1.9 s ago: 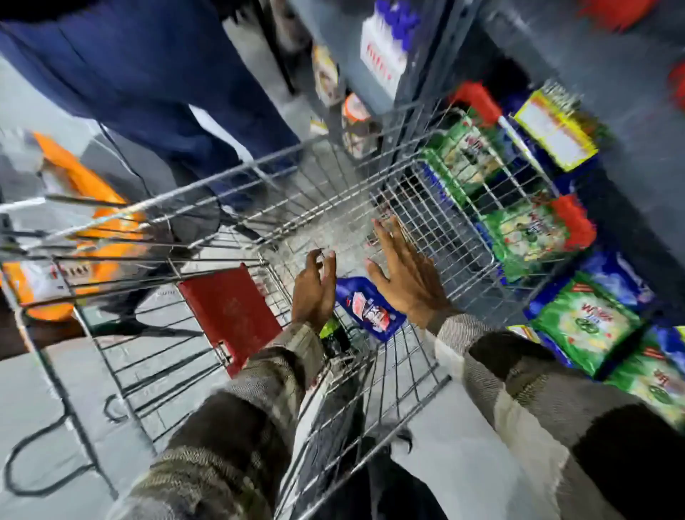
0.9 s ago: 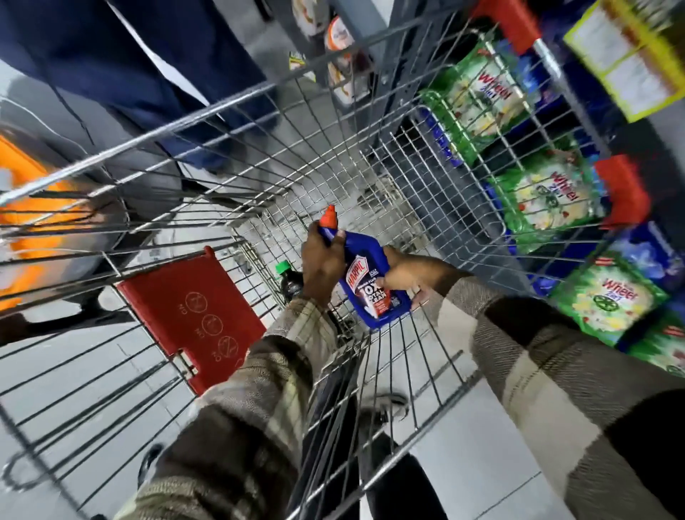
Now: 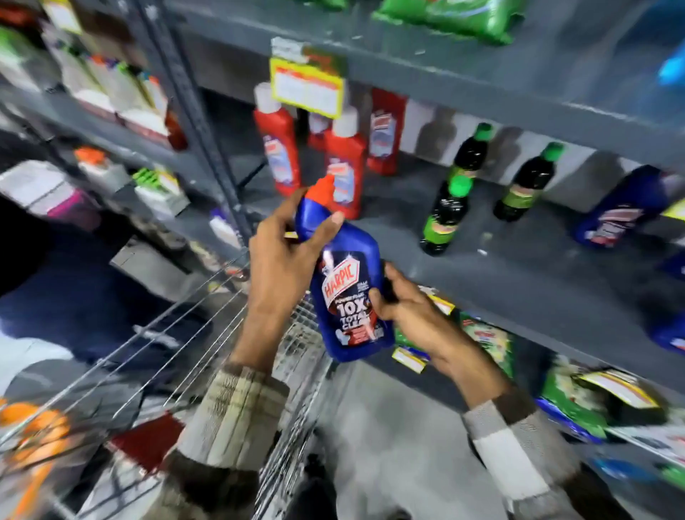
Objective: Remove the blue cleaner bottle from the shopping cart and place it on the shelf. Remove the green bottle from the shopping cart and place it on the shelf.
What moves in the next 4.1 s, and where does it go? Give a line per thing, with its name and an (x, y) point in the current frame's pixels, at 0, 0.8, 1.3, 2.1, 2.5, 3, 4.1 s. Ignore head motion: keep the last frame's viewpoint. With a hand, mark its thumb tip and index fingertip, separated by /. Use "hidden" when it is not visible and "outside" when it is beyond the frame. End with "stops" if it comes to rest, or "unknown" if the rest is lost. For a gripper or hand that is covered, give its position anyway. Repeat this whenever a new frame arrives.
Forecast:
blue Harpic cleaner bottle: (345, 281) (632, 291) (630, 282) (620, 278) stops
dark Sunny bottle with green cap: (242, 427) (242, 427) (242, 427) (242, 427) (242, 427) (250, 431) (281, 316)
left hand: (339, 215)/(324, 196) (663, 282)/(651, 248) (658, 272)/(652, 238) (343, 293)/(325, 278) (207, 370)/(198, 378) (225, 404)/(222, 414) (243, 259)/(249, 269)
right hand: (366, 298)/(355, 272) (634, 320)/(645, 287) (635, 312)/(642, 282) (381, 290)/(384, 265) (240, 373)/(239, 344) (249, 450)/(259, 414) (289, 355)/(281, 303)

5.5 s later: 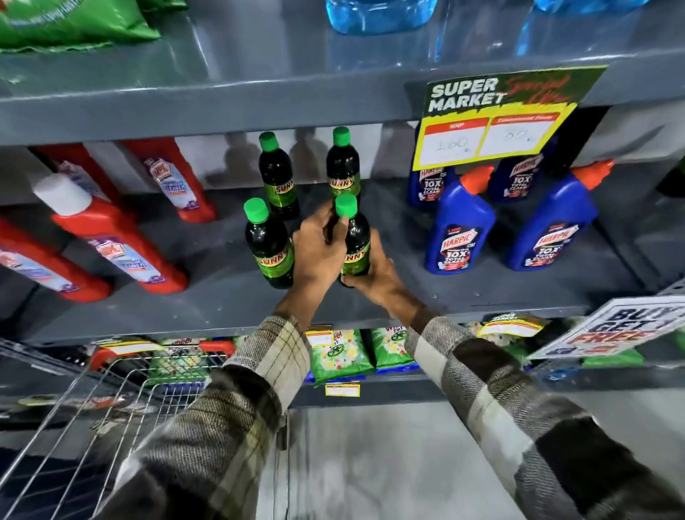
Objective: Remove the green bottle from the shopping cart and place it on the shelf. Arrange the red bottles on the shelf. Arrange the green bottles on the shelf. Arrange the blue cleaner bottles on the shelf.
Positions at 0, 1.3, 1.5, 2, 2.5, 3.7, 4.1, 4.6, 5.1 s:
dark Sunny bottle with green cap: (354, 242) (369, 249) (369, 249) (369, 249) (369, 249) (349, 238) stops
red Harpic bottle with white cap: (37, 268) (45, 243) (43, 241) (32, 240) (38, 267) (38, 267) (38, 267) hidden hidden
red Harpic bottle with white cap: (116, 242) (138, 232) (133, 235) (126, 234) (117, 240) (117, 240) (117, 240) (117, 240) hidden
left hand: (346, 218)/(345, 202) (101, 285)/(59, 296) (95, 283)/(53, 291) (91, 282)/(48, 290) (144, 302)/(109, 292) (294, 274)/(263, 264) (298, 274)/(255, 257) (433, 296)/(399, 263) (483, 261)/(419, 243)
right hand: (346, 280)/(358, 236) (160, 291)/(173, 271) (161, 290)/(171, 266) (168, 288)/(178, 261) (219, 310)/(226, 284) (329, 271)/(366, 251) (332, 279)/(370, 253) (451, 281)/(475, 267) (499, 260)/(565, 240)

